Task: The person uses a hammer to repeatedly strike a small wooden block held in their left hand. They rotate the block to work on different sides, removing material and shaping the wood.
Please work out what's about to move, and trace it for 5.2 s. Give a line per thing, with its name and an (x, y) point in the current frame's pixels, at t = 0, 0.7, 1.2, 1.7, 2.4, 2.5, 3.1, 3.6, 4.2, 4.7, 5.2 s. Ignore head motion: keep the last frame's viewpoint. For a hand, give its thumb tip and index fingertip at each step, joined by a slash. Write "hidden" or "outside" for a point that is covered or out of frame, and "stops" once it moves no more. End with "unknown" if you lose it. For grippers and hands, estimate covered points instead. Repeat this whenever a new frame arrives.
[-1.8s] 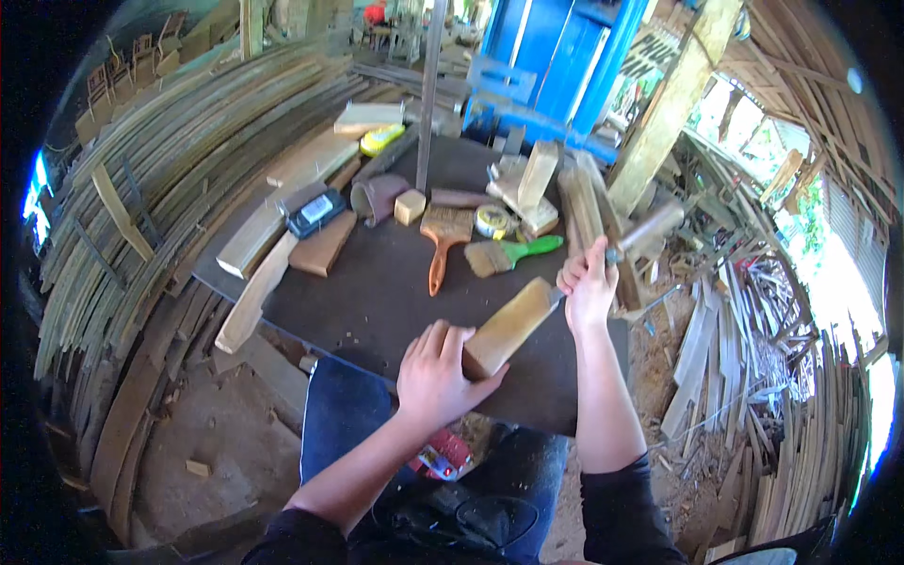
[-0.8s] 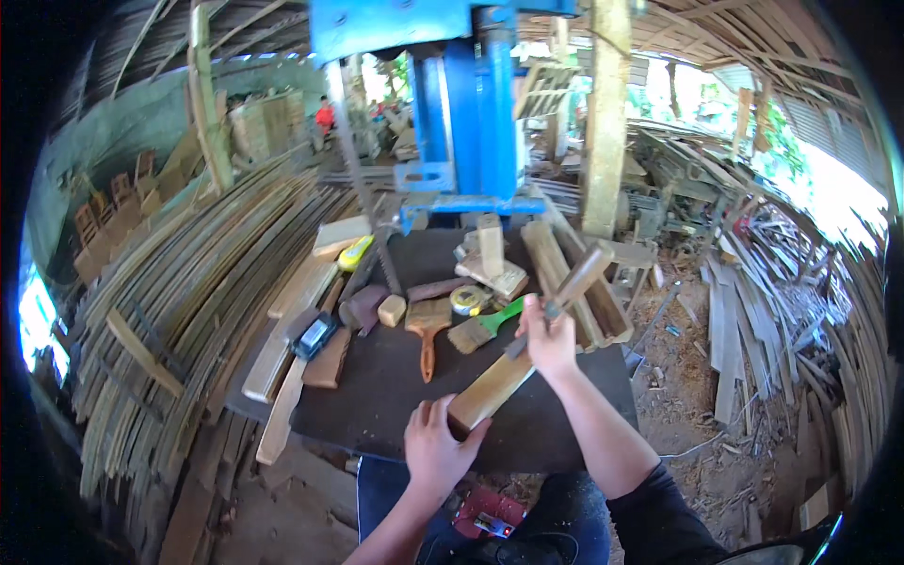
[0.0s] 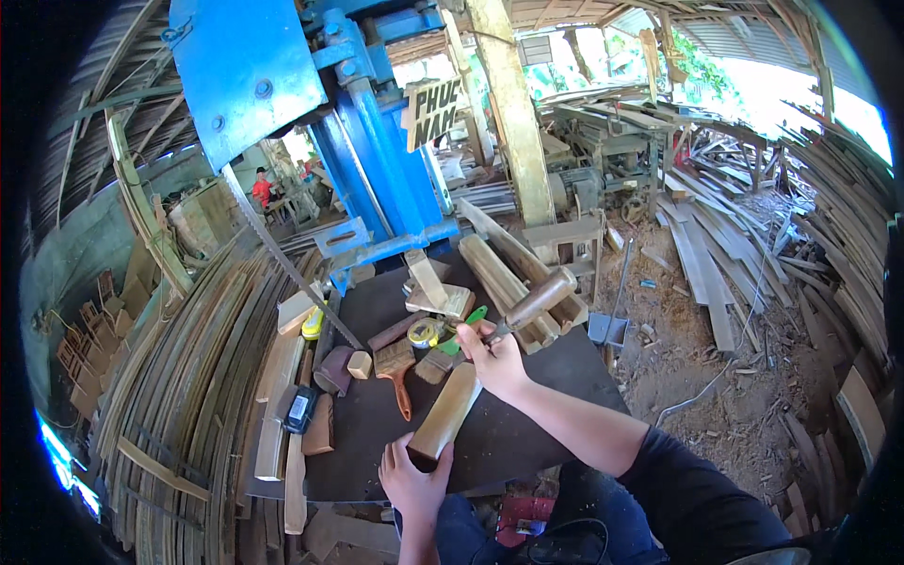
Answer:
wooden-handled chisel: (506, 326) (467, 318) (460, 318) (456, 349) (437, 359) (449, 348) (443, 364) (462, 342) (454, 355) (466, 339) (464, 352)
right hand: (456, 334)/(457, 342) (457, 340)/(458, 319) (443, 355)/(448, 344) (429, 404)/(435, 398) (427, 408)/(436, 402) (429, 405)/(436, 399) (427, 423)/(437, 416) (440, 393)/(447, 390) (439, 412)/(446, 407) (436, 392)/(443, 387) (438, 407)/(445, 405)

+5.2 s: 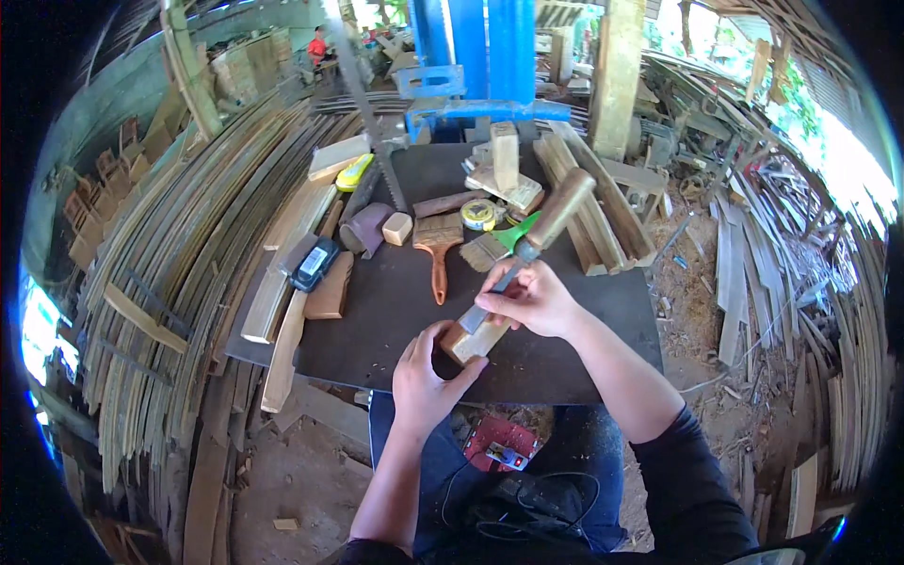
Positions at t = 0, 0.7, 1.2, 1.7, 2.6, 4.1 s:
long yellowish-brown wooden block: (484, 328) (474, 309) (469, 315) (466, 314) (477, 334) (485, 327)
wooden-handled chisel: (528, 250) (574, 203) (534, 222) (513, 225) (510, 238) (514, 244)
left hand: (483, 361)/(449, 328) (451, 357)/(430, 323) (457, 355)/(434, 323) (456, 345)/(431, 321) (484, 360)/(453, 334) (491, 359)/(458, 360)
right hand: (480, 302)/(487, 302) (528, 235)/(534, 235) (489, 265)/(498, 267) (479, 268)/(486, 267) (473, 292)/(482, 290) (481, 295)/(490, 293)

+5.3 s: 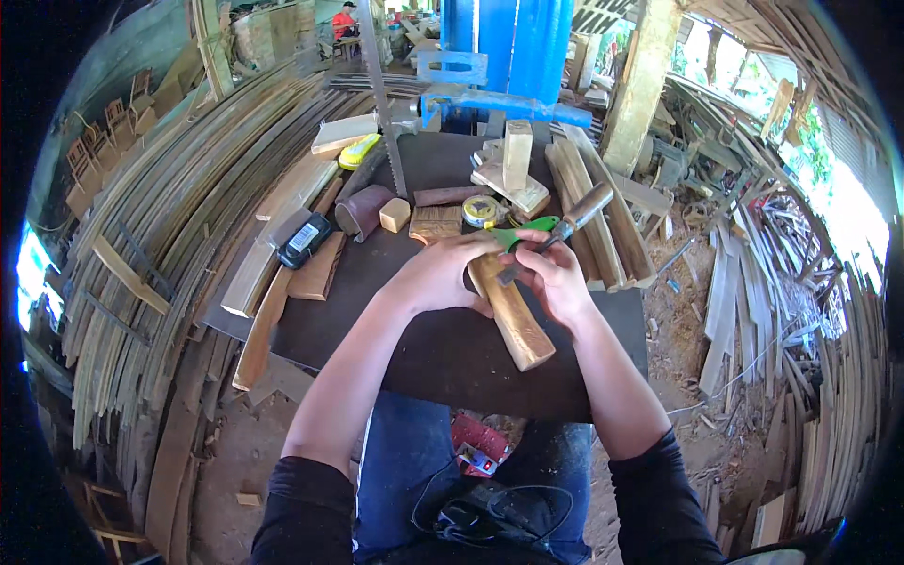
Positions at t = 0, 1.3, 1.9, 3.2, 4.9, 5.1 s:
long yellowish-brown wooden block: (511, 312) (470, 322) (471, 320) (472, 299) (522, 332) (521, 337)
wooden-handled chisel: (561, 232) (528, 238) (540, 239) (567, 236) (573, 213) (559, 230)
left hand: (488, 309)/(501, 249) (467, 355)/(435, 351) (467, 354)/(432, 356) (442, 343)/(407, 300) (519, 381)/(496, 350) (523, 379)/(498, 350)
right hand: (520, 253)/(519, 235) (482, 287)/(491, 284) (491, 275)/(497, 276) (518, 250)/(525, 258) (552, 227)/(555, 235) (547, 235)/(549, 243)

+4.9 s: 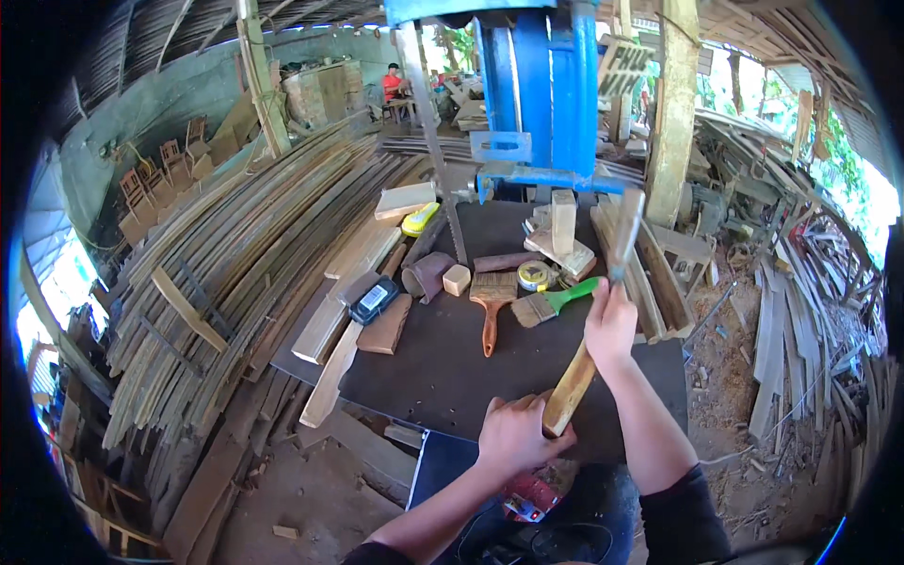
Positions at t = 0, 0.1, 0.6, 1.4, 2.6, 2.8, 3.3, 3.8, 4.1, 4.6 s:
long yellowish-brown wooden block: (572, 384) (571, 388) (575, 379) (560, 378) (564, 391) (554, 402) (527, 385) (552, 373) (562, 372) (562, 372)
wooden-handled chisel: (616, 273) (604, 289) (621, 270) (621, 273) (625, 277) (593, 301) (584, 275) (611, 285) (645, 286) (648, 289)
left hand: (568, 428)/(548, 401) (572, 427)/(550, 401) (572, 424)/(551, 405) (547, 423)/(530, 406) (557, 432)/(539, 408) (554, 433)/(533, 410) (524, 421)/(501, 395) (546, 398)/(535, 362) (555, 402)/(541, 367) (553, 402)/(543, 364)
right hand: (597, 287)/(601, 294) (593, 295)/(596, 302) (603, 285)/(605, 291) (598, 289)/(588, 288) (603, 262)/(608, 297) (572, 287)/(584, 322) (573, 272)/(570, 290) (599, 278)/(598, 303) (623, 280)/(623, 301) (626, 281)/(630, 306)

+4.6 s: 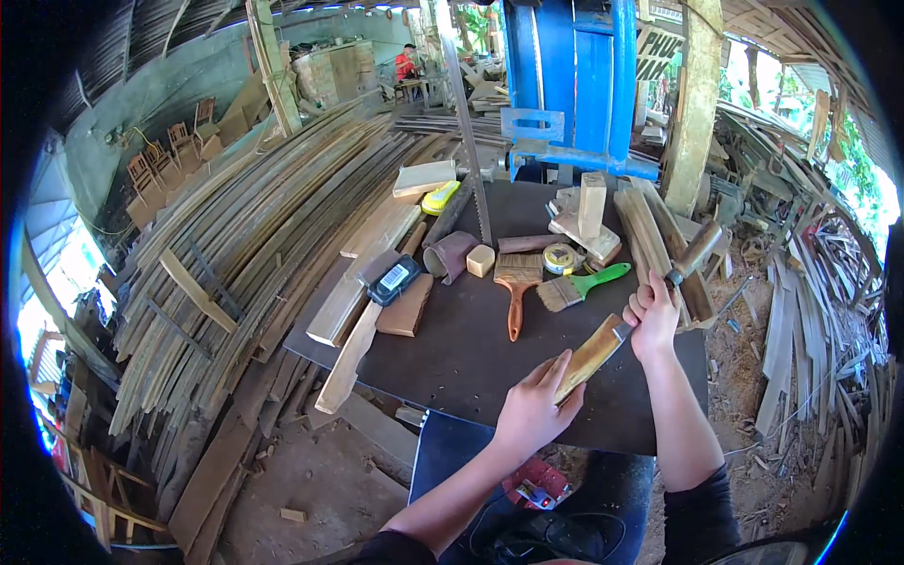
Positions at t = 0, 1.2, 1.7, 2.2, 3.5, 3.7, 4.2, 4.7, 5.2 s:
long yellowish-brown wooden block: (588, 359) (581, 356) (576, 357) (577, 357) (577, 357) (580, 358) (581, 354) (579, 356) (558, 369)
wooden-handled chisel: (674, 278) (657, 275) (650, 274) (651, 272) (649, 272) (651, 272) (653, 274) (654, 274) (638, 277)
left hand: (577, 389)/(569, 350) (559, 384)/(556, 351) (558, 382)/(553, 349) (559, 383)/(553, 350) (560, 383)/(553, 352) (558, 387)/(556, 351) (560, 382)/(554, 351) (562, 382)/(555, 352) (531, 391)/(533, 359)
right hand: (653, 269)/(655, 294) (626, 272)/(636, 289) (623, 267)/(634, 285) (620, 271)/(633, 285) (619, 270)/(631, 283) (620, 271)/(631, 284) (620, 273)/(635, 289) (622, 272)/(635, 286) (612, 277)/(620, 292)

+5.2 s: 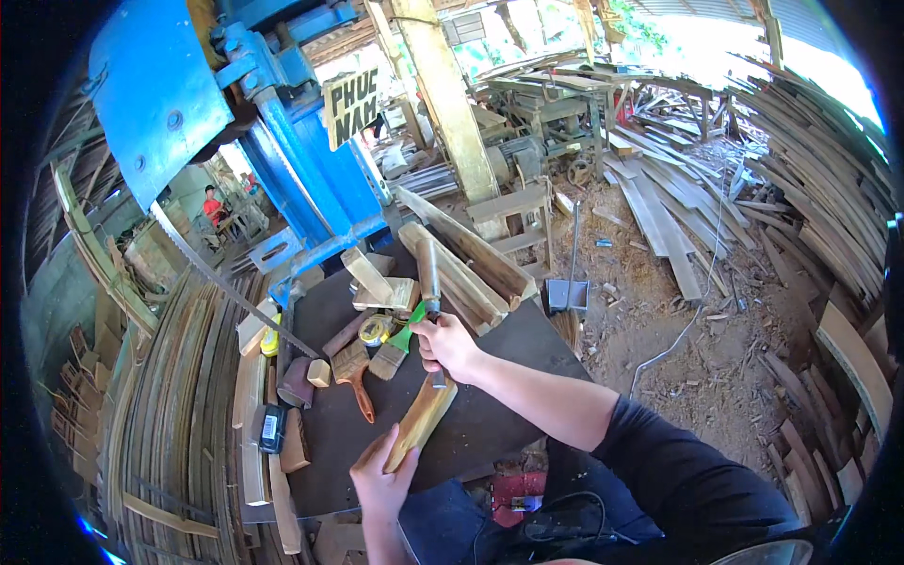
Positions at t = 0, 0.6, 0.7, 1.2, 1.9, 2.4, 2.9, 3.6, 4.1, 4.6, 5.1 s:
long yellowish-brown wooden block: (420, 421) (401, 424) (402, 425) (404, 426) (401, 428) (428, 428) (433, 417) stops
wooden-handled chisel: (432, 307) (432, 307) (431, 307) (432, 312) (435, 307) (446, 297) (448, 298) (447, 295) (422, 324) (444, 299) (455, 297)
left hand: (412, 451)/(394, 428) (385, 455)/(380, 454) (385, 456)/(379, 455) (393, 451)/(386, 453) (375, 455)/(356, 446) (442, 455)/(410, 434) (441, 445)/(413, 428) (441, 442)/(413, 425) (440, 444)/(412, 425) (442, 443)/(412, 424) (443, 458)/(410, 426)
right hand: (411, 322)/(425, 329) (412, 316)/(426, 331) (410, 317)/(425, 332) (411, 321)/(431, 333) (414, 320)/(434, 329) (426, 306)/(446, 323) (430, 300)/(444, 321) (420, 300)/(431, 325) (404, 321)/(421, 346) (422, 305)/(438, 329) (433, 299)/(448, 323)

